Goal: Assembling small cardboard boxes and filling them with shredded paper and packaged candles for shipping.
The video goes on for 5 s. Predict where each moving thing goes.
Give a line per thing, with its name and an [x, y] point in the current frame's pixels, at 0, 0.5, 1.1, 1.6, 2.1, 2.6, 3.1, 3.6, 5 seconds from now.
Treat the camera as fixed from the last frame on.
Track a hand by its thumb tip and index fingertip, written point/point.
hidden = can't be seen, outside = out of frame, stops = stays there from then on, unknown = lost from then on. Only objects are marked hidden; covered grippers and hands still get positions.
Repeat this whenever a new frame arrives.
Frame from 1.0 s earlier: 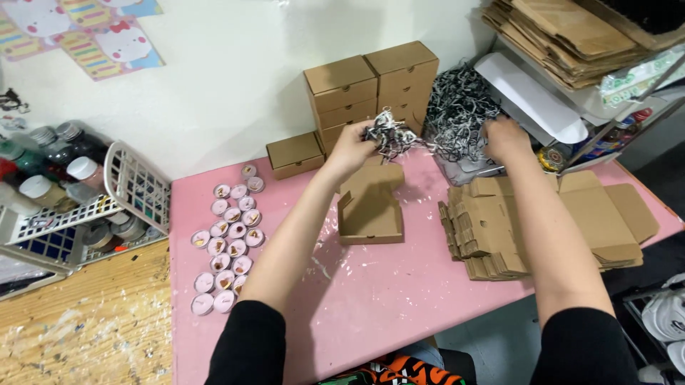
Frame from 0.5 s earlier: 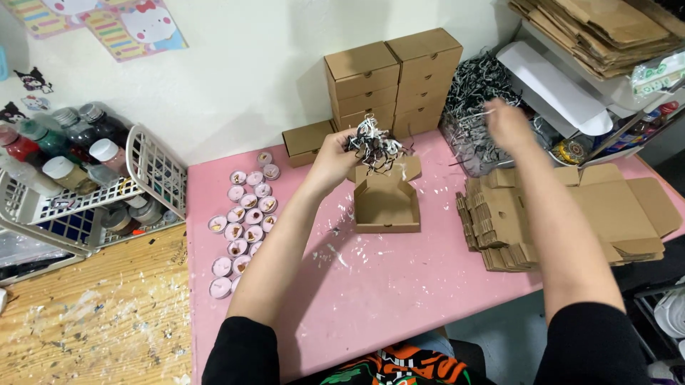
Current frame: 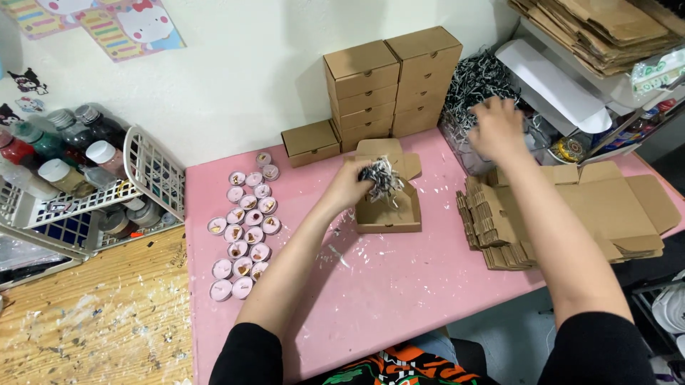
bunch of black and white shredded paper: [382, 179] [379, 206] [385, 211] [379, 203] [382, 203] [381, 202] [384, 204] [357, 210] [357, 210]
small clear plastic bag: hidden hidden hidden hidden hidden [477, 134] [503, 89] [354, 181] [365, 216]
left hand: [370, 184]/[382, 171] [381, 215]/[377, 188] [383, 201]/[379, 188] [402, 226]/[385, 226] [402, 225]/[387, 223] [402, 225]/[390, 222] [406, 218]/[401, 204] [348, 160]/[358, 157] [364, 196]/[367, 187]
right hand: [476, 132]/[475, 109] [392, 202]/[386, 195] [415, 209]/[405, 216] [484, 150]/[479, 147] [479, 159]/[482, 145] [472, 146]/[471, 136] [504, 91]/[503, 84] [366, 208]/[370, 206] [381, 199]/[377, 183]

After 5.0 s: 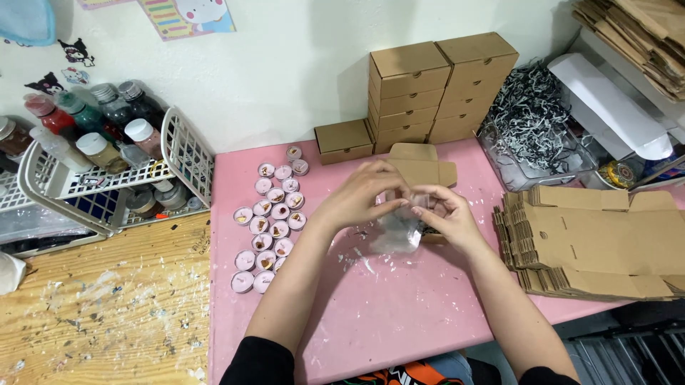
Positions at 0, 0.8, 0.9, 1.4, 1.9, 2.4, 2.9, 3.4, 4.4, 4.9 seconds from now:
open small cardboard box: [418, 205] [409, 209] stops
small clear plastic bag: [398, 227] [339, 157] [334, 152] [335, 154] [365, 207] [369, 214] [394, 200] [417, 200] [410, 197] [402, 217]
pink tealight candle: [296, 220] [296, 220] [296, 220] [300, 221] [360, 173] [370, 194] [392, 193] [419, 210] [417, 203] [404, 220]
left hand: [402, 207]/[406, 198] [334, 161]/[326, 158] [332, 163]/[324, 161] [334, 170]/[328, 165] [354, 205]/[357, 199] [363, 206]/[366, 199] [389, 176]/[382, 169] [404, 191]/[399, 167] [367, 185]/[373, 160] [398, 246]/[370, 181]
right hand: [415, 211]/[412, 194] [375, 239]/[375, 222] [361, 241]/[360, 226] [300, 233]/[303, 209] [373, 185]/[354, 156] [388, 195]/[367, 180] [409, 194]/[402, 183] [434, 187]/[429, 182] [424, 191]/[422, 173] [417, 199]/[420, 181]

